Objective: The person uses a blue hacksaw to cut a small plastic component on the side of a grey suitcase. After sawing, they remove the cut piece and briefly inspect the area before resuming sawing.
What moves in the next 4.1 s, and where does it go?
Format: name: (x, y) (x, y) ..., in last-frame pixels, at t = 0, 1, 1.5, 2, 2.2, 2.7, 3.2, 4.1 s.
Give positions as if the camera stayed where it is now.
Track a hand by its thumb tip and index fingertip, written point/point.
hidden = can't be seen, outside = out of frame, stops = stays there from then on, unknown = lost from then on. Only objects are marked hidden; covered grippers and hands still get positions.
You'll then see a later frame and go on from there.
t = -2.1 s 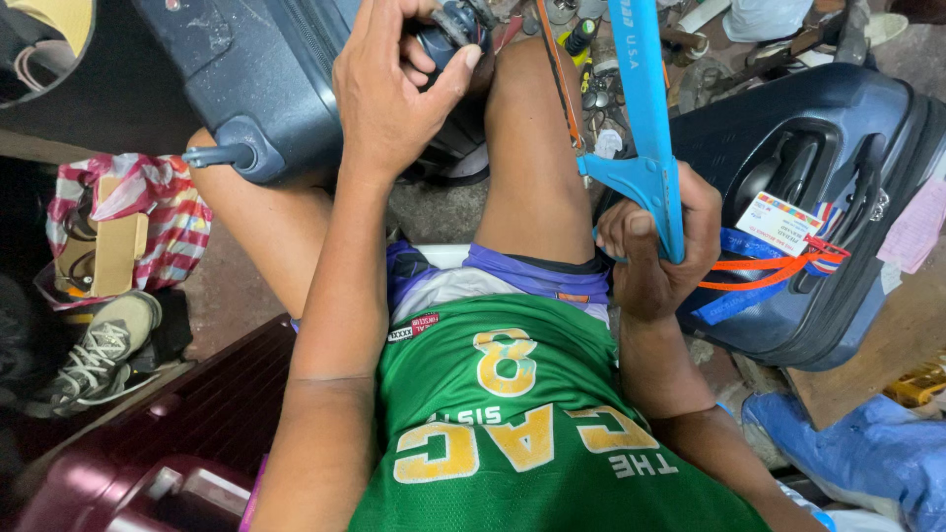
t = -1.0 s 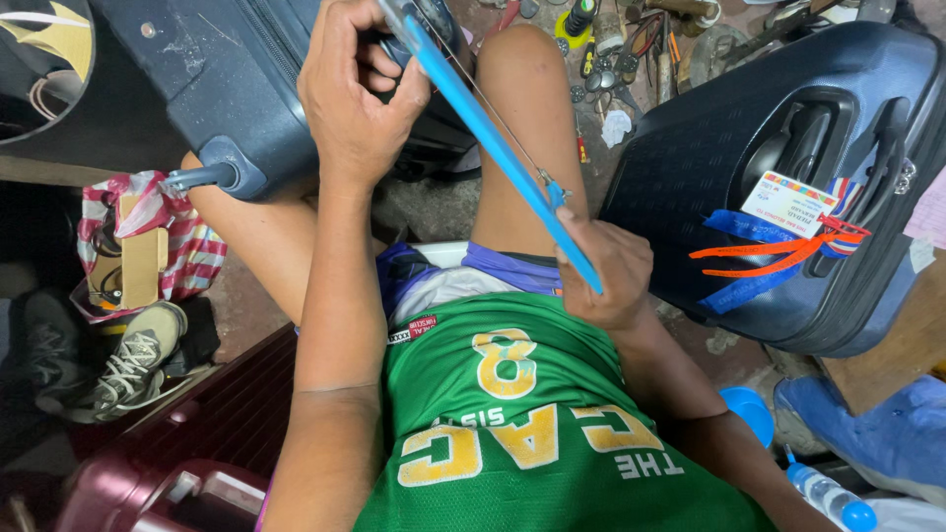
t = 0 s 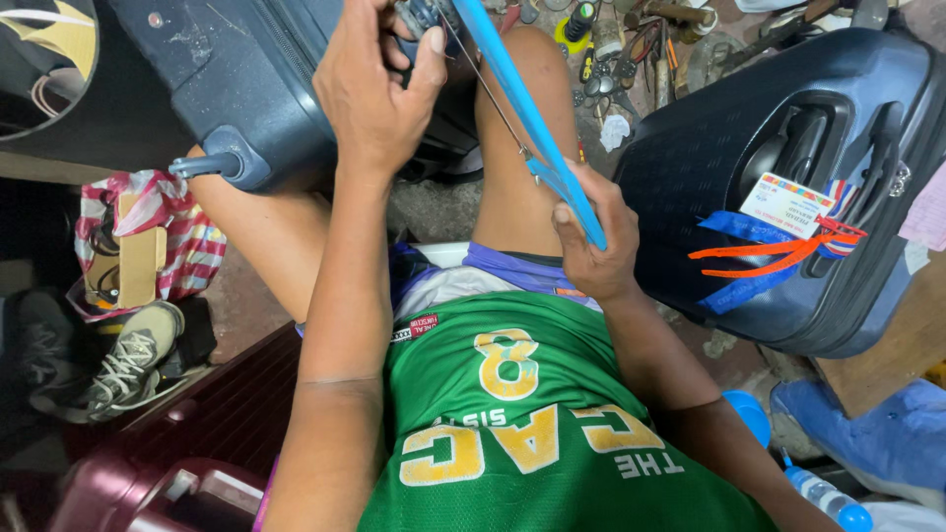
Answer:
blue hacksaw: (508, 83) (517, 82) (516, 97) (521, 83) (519, 66) (521, 78) (540, 43) (542, 90)
grey hard-shell suitcase with broken wheels: (251, 71) (252, 83) (253, 95) (264, 95) (262, 104) (265, 104) (278, 82) (292, 90)
left hand: (438, 33)/outside (440, 25)/(404, 31) (447, 26)/(412, 38) (455, 33)/(421, 36) (454, 29)/(418, 34) (459, 32)/(425, 42) (469, 14)/(436, 34) (474, 19)/(444, 39)
right hand: (557, 206)/(572, 168) (543, 188)/(558, 146) (541, 195)/(557, 157) (541, 171)/(551, 134) (535, 139)/(545, 102) (532, 166)/(538, 168) (523, 104)/(526, 125) (540, 175)/(535, 167)

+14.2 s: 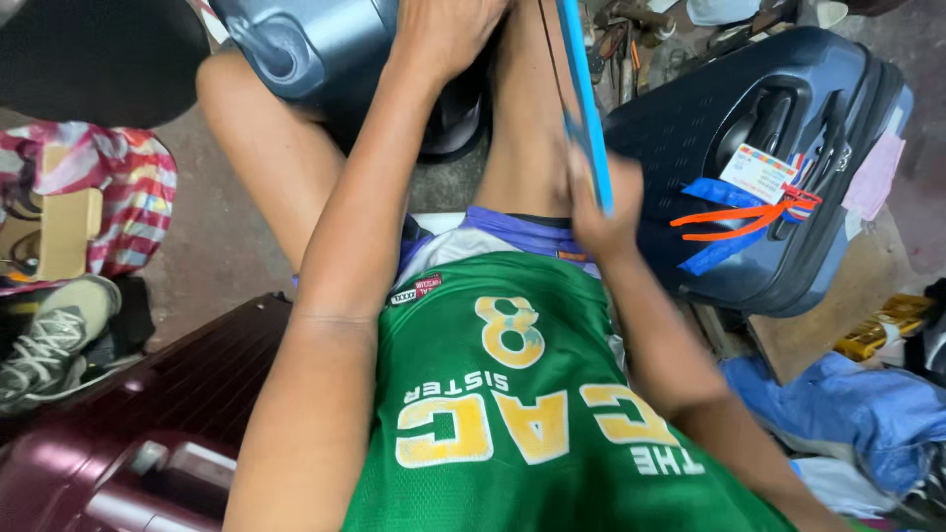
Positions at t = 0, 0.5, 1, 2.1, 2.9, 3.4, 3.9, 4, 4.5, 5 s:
blue hacksaw: (579, 66) (588, 87) (577, 106) (562, 84) outside outside (563, 2) outside outside (562, 15)
grey hard-shell suitcase with broken wheels: hidden hidden (327, 16) outside outside outside outside outside outside outside
right hand: (566, 133)/(567, 169) (578, 193)/(569, 210) (576, 216)/(567, 229) (578, 223)/(572, 245) (543, 24)/(546, 67) (555, 80)/(557, 114) (571, 152)/(568, 178) (558, 61)/(557, 99) (562, 99)/(565, 137) (571, 167)/(573, 193)

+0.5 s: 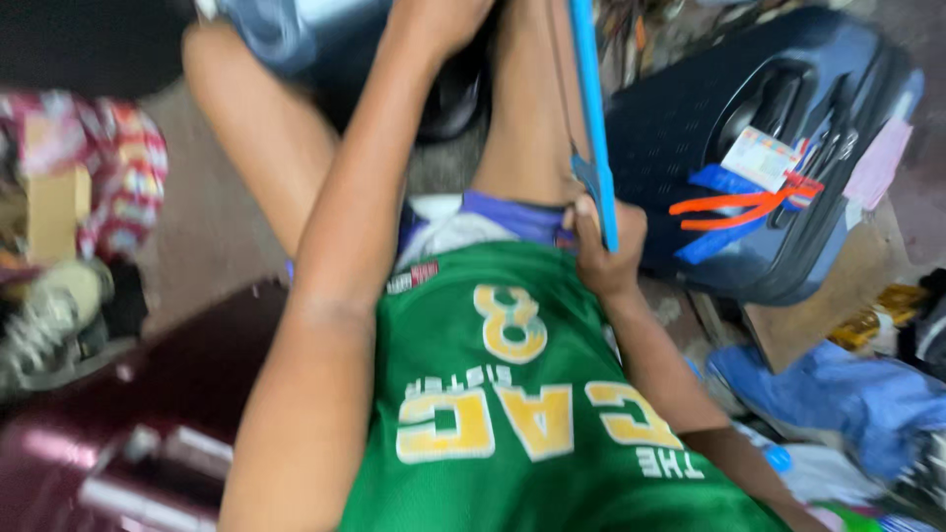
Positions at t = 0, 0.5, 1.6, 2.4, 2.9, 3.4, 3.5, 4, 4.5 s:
blue hacksaw: (588, 81) (577, 100) (562, 79) outside outside outside outside outside (561, 8)
grey hard-shell suitcase with broken wheels: hidden (319, 10) outside outside outside outside outside outside outside
right hand: (578, 190)/(569, 207) (576, 214)/(567, 226) (578, 220)/(572, 242) (542, 18)/(545, 62) (554, 75)/(556, 109) (571, 149)/(568, 174) (558, 56)/(556, 95) (562, 95)/(565, 133) (571, 164)/(573, 190)

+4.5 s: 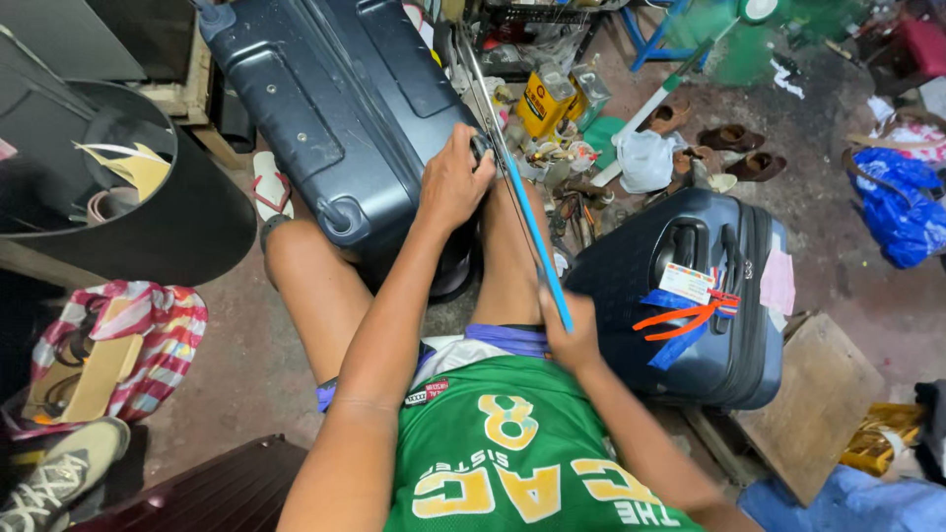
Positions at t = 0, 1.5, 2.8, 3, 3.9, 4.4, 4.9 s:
blue hacksaw: (517, 185) (549, 178) (495, 144) (518, 186) (517, 153) (515, 113) (539, 204)
grey hard-shell suitcase with broken wheels: (343, 103) (372, 89) (357, 96) (361, 108) (370, 107) (377, 110) (376, 133)
left hand: (492, 151)/(474, 135) (516, 148)/(502, 125) (477, 135)/(462, 140) (481, 137)/(467, 143) (483, 125)/(473, 132) (488, 124)/(477, 123) (489, 130)/(479, 132)
right hand: (536, 277)/(540, 298) (568, 288)/(562, 308) (528, 238)/(529, 253) (554, 278)/(554, 300) (541, 253)/(536, 255) (526, 180)/(519, 201) (564, 295)/(559, 305)

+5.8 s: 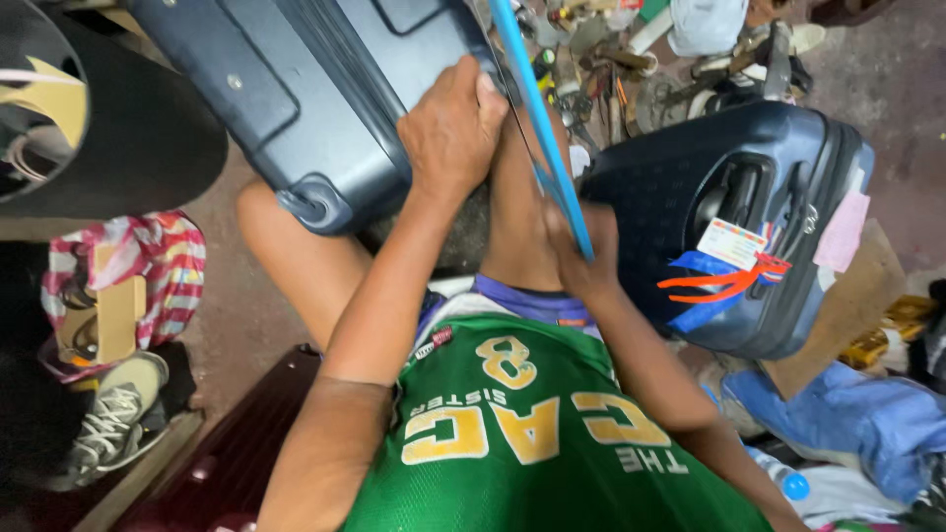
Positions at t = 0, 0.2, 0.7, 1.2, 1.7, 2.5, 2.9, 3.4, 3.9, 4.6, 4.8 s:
blue hacksaw: (532, 96) (560, 167) (557, 155) (551, 123) (529, 66) (556, 158) (524, 111) (551, 36) (553, 46) (569, 118) (576, 131)
grey hard-shell suitcase with broken wheels: (325, 71) (313, 60) (317, 67) (317, 53) (317, 47) (324, 48) outside outside (348, 52) (336, 59) (342, 59)
left hand: (487, 65)/(471, 64) (489, 63)/(472, 68) (491, 59)/(473, 64) (492, 55)/(475, 63) (487, 54)/(468, 62) (492, 71)/(476, 70) (488, 66)/(472, 59) (519, 72)/(504, 73) (519, 54)/(502, 55) (512, 58)/(496, 52) (517, 62)/(500, 64)
right hand: (555, 219)/(550, 226) (581, 300)/(574, 304) (584, 291)/(580, 301) (577, 267)/(573, 276) (553, 202)/(551, 214) (578, 280)/(572, 290) (560, 250)/(552, 251) (583, 219)/(573, 236) (570, 188)/(562, 209) (597, 270)/(597, 286) (593, 257)/(582, 261)

